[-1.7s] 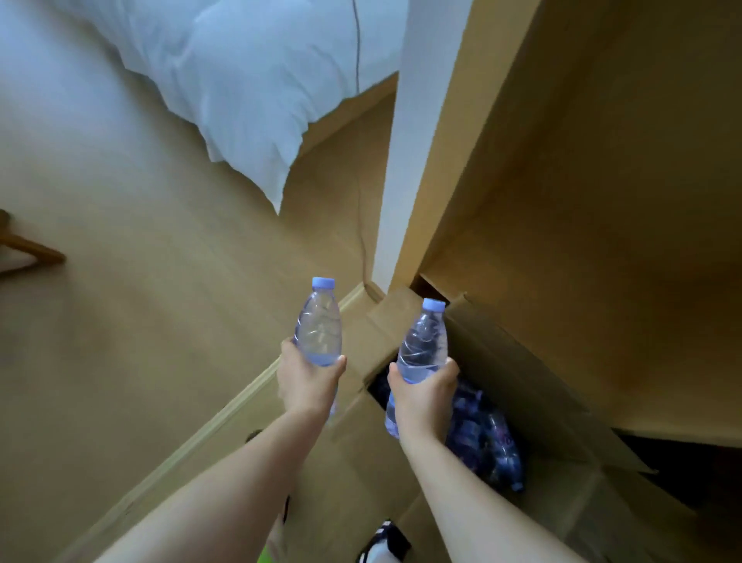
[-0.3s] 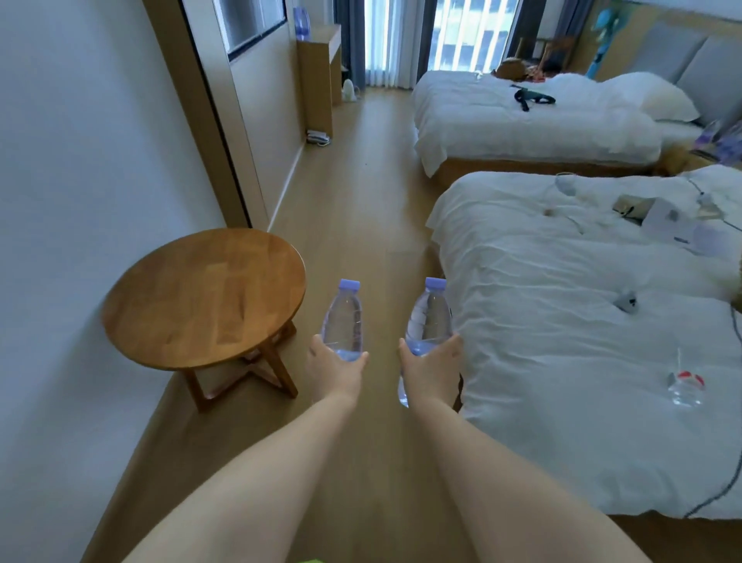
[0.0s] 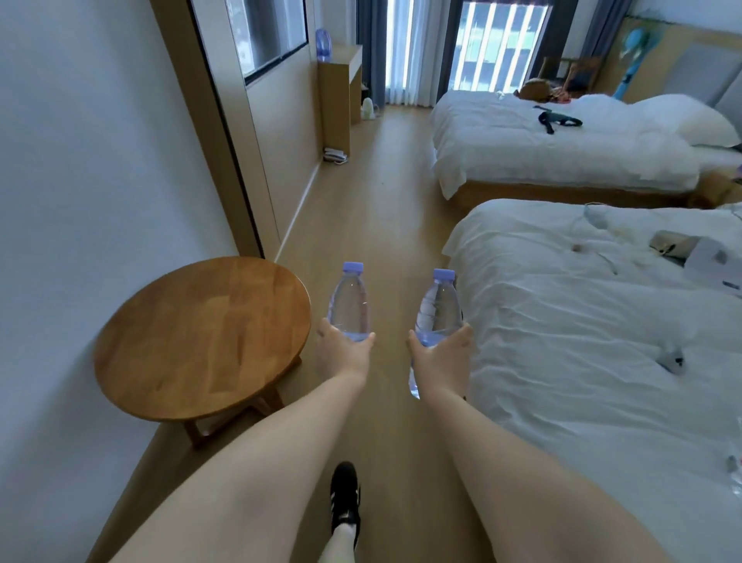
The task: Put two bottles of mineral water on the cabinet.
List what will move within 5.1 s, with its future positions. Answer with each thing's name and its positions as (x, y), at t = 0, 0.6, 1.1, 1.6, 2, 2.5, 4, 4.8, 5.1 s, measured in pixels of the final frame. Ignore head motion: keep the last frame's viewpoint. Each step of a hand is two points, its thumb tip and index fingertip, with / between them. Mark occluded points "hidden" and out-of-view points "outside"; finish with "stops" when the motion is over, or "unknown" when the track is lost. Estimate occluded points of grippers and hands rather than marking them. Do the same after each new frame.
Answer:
clear water bottle with blue cap: (349, 318) (352, 180) (371, 131) (363, 101) (365, 79) (378, 69) (393, 46) (364, 40) (354, 41)
clear water bottle with blue cap: (437, 325) (413, 188) (417, 121) (401, 101) (396, 81) (404, 69) (412, 45) (378, 36) (367, 38)
left hand: (372, 331)/(330, 322) (368, 187)/(339, 185) (384, 134)/(363, 136) (373, 103)/(358, 107) (374, 81)/(359, 83) (386, 70)/(374, 74) (398, 47)/(390, 49) (368, 41)/(361, 42) (359, 42)/(352, 42)
right hand: (413, 328)/(455, 324) (397, 187)/(427, 188) (404, 122)/(427, 121) (391, 100)/(410, 100) (387, 80)/(404, 80) (397, 69)/(410, 68) (407, 45)/(414, 45) (375, 36)/(380, 36) (364, 37)/(368, 38)

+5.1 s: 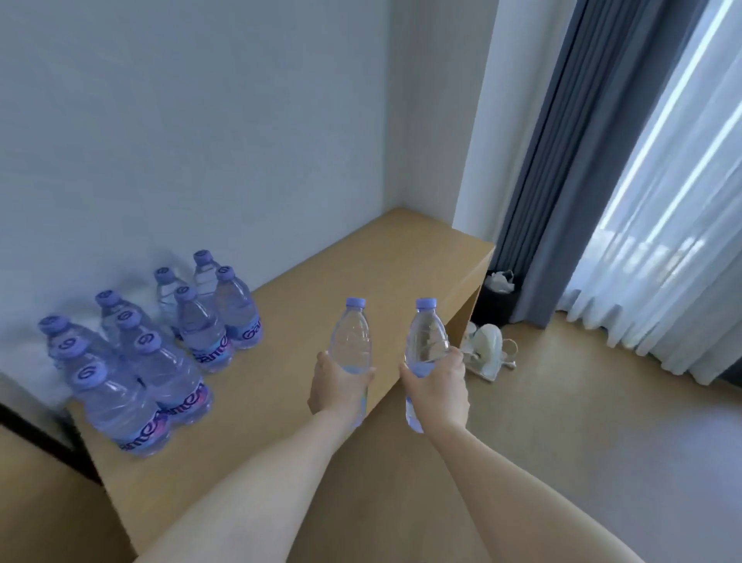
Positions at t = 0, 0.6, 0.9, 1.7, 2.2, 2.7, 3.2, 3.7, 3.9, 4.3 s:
clear water bottle with blue cap: (350, 355) (258, 342) (233, 337) (227, 344) stops
clear water bottle with blue cap: (425, 358) (305, 320) (268, 321) (265, 319) (265, 319) (265, 319) (261, 321) stops
left hand: (371, 366)/(337, 360) (281, 341)/(263, 347) (259, 335)/(245, 332) (250, 342)/(200, 343) (247, 337)/(205, 343) (242, 328)/(199, 337) (235, 333)/(193, 337) stops
right hand: (404, 360)/(440, 352) (294, 332)/(312, 312) (255, 335)/(269, 314) (264, 335)/(265, 324) (253, 333)/(266, 313) (256, 327)/(263, 313) (252, 329)/(260, 313) (248, 329)/(254, 308) stops

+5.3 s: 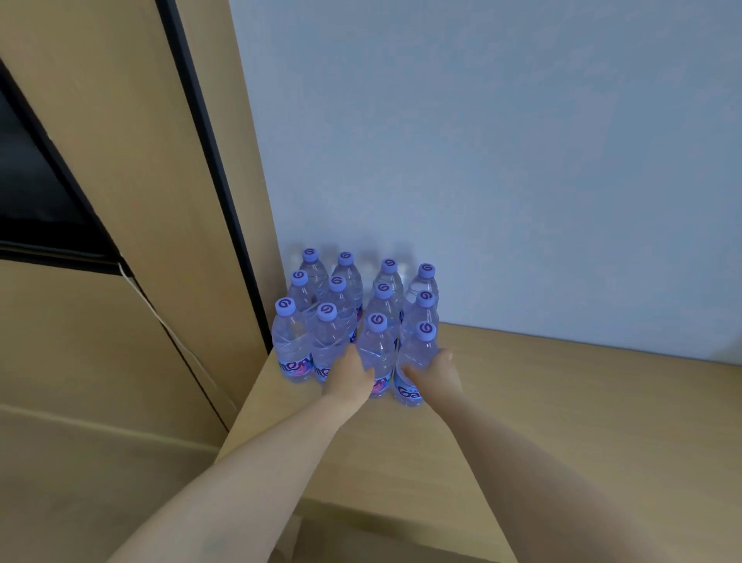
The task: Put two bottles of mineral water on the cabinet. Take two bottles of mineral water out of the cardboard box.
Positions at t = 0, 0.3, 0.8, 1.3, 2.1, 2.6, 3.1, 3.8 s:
left hand: (369, 365)/(361, 356) (337, 415)/(340, 433) (135, 488)/(139, 516) outside outside outside outside outside
right hand: (405, 366)/(428, 364) (401, 418)/(411, 419) (218, 473)/(236, 480) outside outside outside outside outside

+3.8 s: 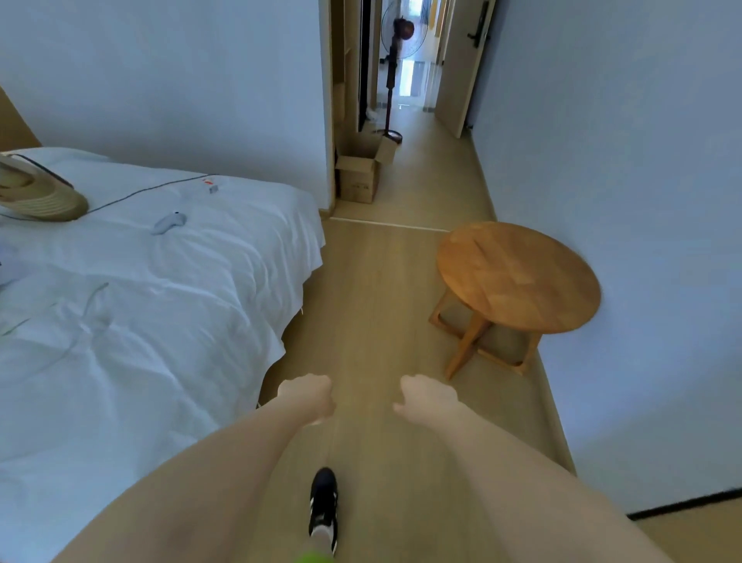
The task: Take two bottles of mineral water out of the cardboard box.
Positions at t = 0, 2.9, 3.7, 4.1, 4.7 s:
left hand: (317, 394)/(317, 404) (383, 94)/(381, 99) (364, 98)/(365, 102) (367, 120)/(368, 125) (367, 160)/(366, 164)
right hand: (394, 401)/(407, 395) (399, 90)/(401, 94) (376, 97)/(379, 92) (375, 116)/(374, 119) (370, 161)/(367, 163)

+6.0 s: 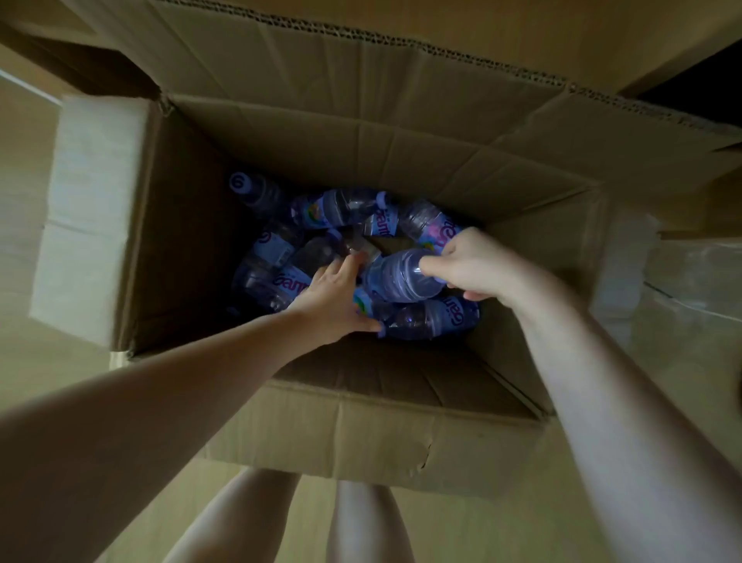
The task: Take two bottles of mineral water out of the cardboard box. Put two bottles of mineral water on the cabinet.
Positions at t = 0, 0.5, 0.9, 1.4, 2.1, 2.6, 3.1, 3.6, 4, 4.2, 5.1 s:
clear water bottle with blue cap: (405, 276) (336, 271) (301, 262) (287, 260) (291, 261) (228, 294) outside hidden hidden hidden hidden
clear water bottle with blue cap: (371, 302) (371, 302) (371, 302) (371, 302) (348, 310) (347, 296) outside hidden hidden hidden hidden
left hand: (378, 323)/(365, 253) (351, 256)/(352, 256) (331, 247)/(316, 257) (317, 249)/(284, 249) (316, 252)/(288, 248) (271, 278)/(253, 272) outside unknown
right hand: (417, 263)/(438, 276) (335, 231)/(346, 217) (275, 299)/(320, 258) (359, 320)/(355, 288) (356, 322)/(342, 280) (330, 319)/(331, 311) outside/(67, 397) unknown

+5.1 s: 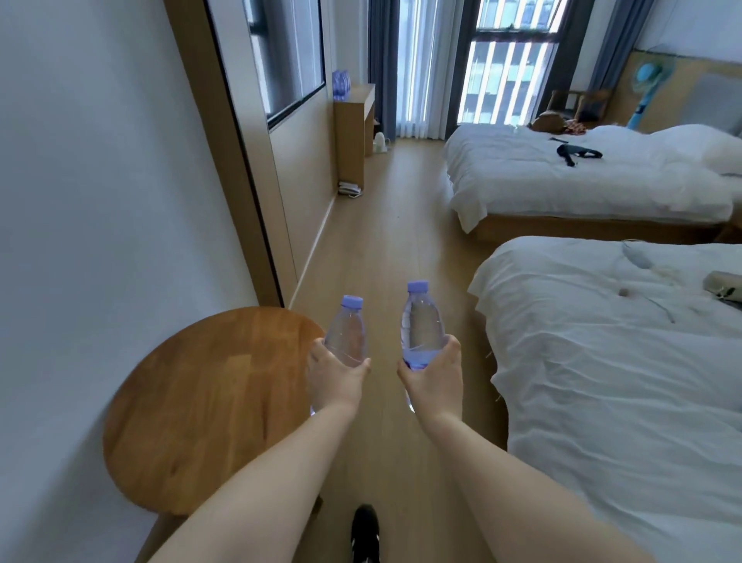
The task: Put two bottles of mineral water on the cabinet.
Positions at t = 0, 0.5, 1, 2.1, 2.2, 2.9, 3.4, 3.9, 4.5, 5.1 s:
clear water bottle with blue cap: (342, 351) (367, 237) (388, 179) (398, 117) (399, 111) (388, 98) (389, 92) (381, 84) (363, 82) (351, 79)
clear water bottle with blue cap: (422, 342) (417, 233) (427, 178) (422, 118) (422, 112) (408, 94) (405, 91) (393, 81) (372, 79) (357, 80)
left hand: (368, 356)/(325, 339) (382, 235)/(355, 231) (400, 178)/(378, 177) (406, 115)/(394, 115) (406, 109)/(395, 110) (394, 95)/(384, 97) (394, 90)/(385, 91) (385, 82)/(378, 83) (366, 80)/(359, 81) (353, 80)/(352, 78)
right hand: (395, 357)/(436, 336) (398, 240)/(428, 228) (416, 181)/(437, 174) (417, 119)/(428, 115) (417, 113)/(427, 109) (404, 94)/(411, 92) (401, 90)/(408, 89) (390, 82)/(395, 80) (372, 80)/(373, 78) (360, 80)/(359, 82)

